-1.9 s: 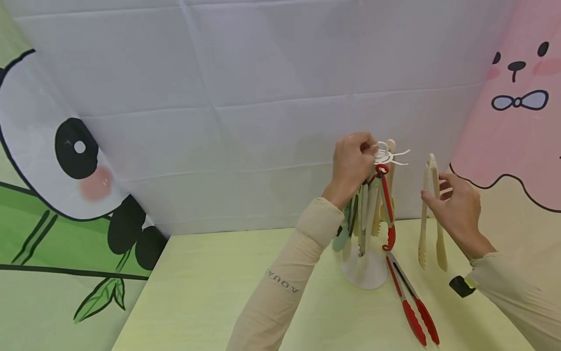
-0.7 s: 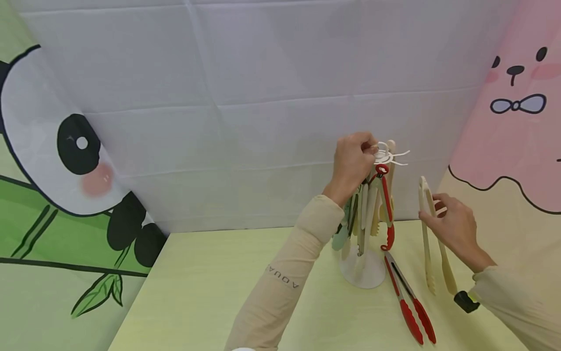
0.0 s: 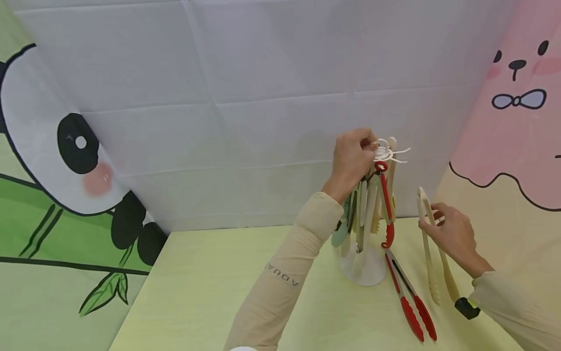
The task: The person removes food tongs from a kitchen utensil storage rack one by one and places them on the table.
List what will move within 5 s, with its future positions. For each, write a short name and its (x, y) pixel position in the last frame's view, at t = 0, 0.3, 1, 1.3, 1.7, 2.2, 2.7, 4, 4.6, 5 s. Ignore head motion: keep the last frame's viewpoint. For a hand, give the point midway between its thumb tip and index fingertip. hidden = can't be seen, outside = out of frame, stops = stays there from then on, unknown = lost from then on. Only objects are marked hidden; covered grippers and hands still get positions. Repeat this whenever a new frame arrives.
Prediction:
beige plastic tongs: (434, 247) (434, 254) (432, 264) (432, 269) (430, 271) (428, 274) (426, 280) (423, 286) (424, 290) (425, 291)
left hand: (365, 146) (366, 146) (365, 146) (366, 146) (366, 146) (366, 146) (366, 146) (364, 146) (369, 149) (378, 147)
right hand: (415, 215) (414, 221) (410, 232) (409, 236) (405, 237) (403, 240) (402, 244) (400, 253) (402, 257) (402, 259)

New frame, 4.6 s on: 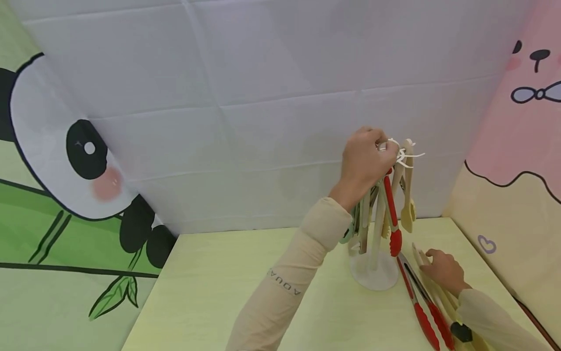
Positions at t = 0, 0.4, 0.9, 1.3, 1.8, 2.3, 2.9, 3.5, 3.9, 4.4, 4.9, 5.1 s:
beige plastic tongs: (441, 296) (442, 297) (443, 298) (443, 298) (448, 306) stops
left hand: (379, 149) (389, 147) (387, 147) (388, 149) (391, 148) (391, 148) (388, 147) stops
right hand: (415, 260) (416, 263) (416, 263) (418, 257) (424, 237) (429, 221) (428, 205) (420, 194) (411, 190) (397, 185) stops

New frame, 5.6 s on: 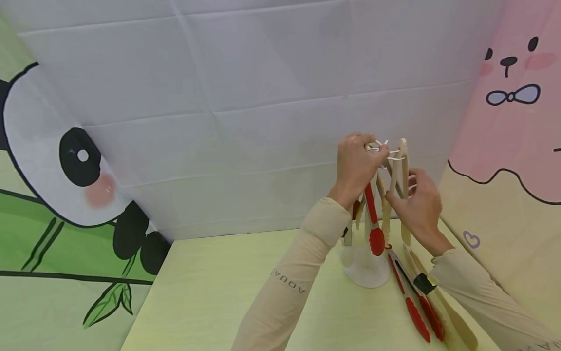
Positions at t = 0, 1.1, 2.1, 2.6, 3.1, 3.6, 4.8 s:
beige plastic spoon-tip tongs: (401, 190) (419, 194) (437, 213) (443, 224) (447, 238) (454, 247) (459, 267)
right hand: (388, 180) (408, 181) (422, 197) (426, 206) (427, 218) (431, 227) (433, 245)

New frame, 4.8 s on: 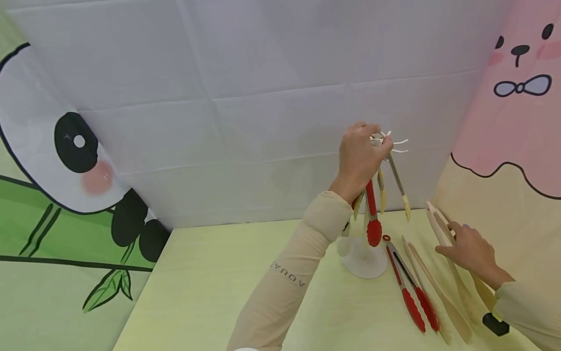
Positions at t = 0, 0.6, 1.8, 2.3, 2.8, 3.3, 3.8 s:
beige plastic spoon-tip tongs: (458, 260) (456, 265) (455, 275) (454, 277) (455, 279) (454, 282) (452, 285)
right hand: (432, 239) (433, 242) (432, 252) (432, 252) (431, 252) (430, 256) (431, 263)

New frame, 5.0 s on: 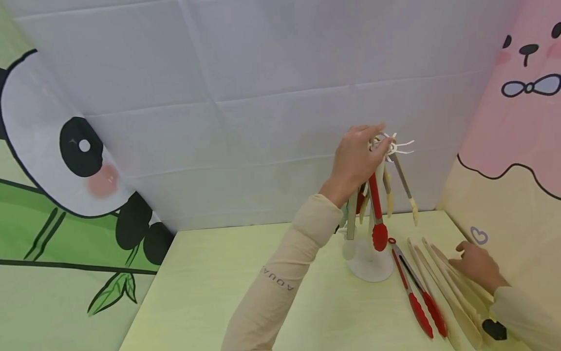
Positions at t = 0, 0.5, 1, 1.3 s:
left hand: (380, 133) (368, 127) (353, 129) (350, 132)
right hand: (444, 255) (446, 240) (441, 219) (442, 207)

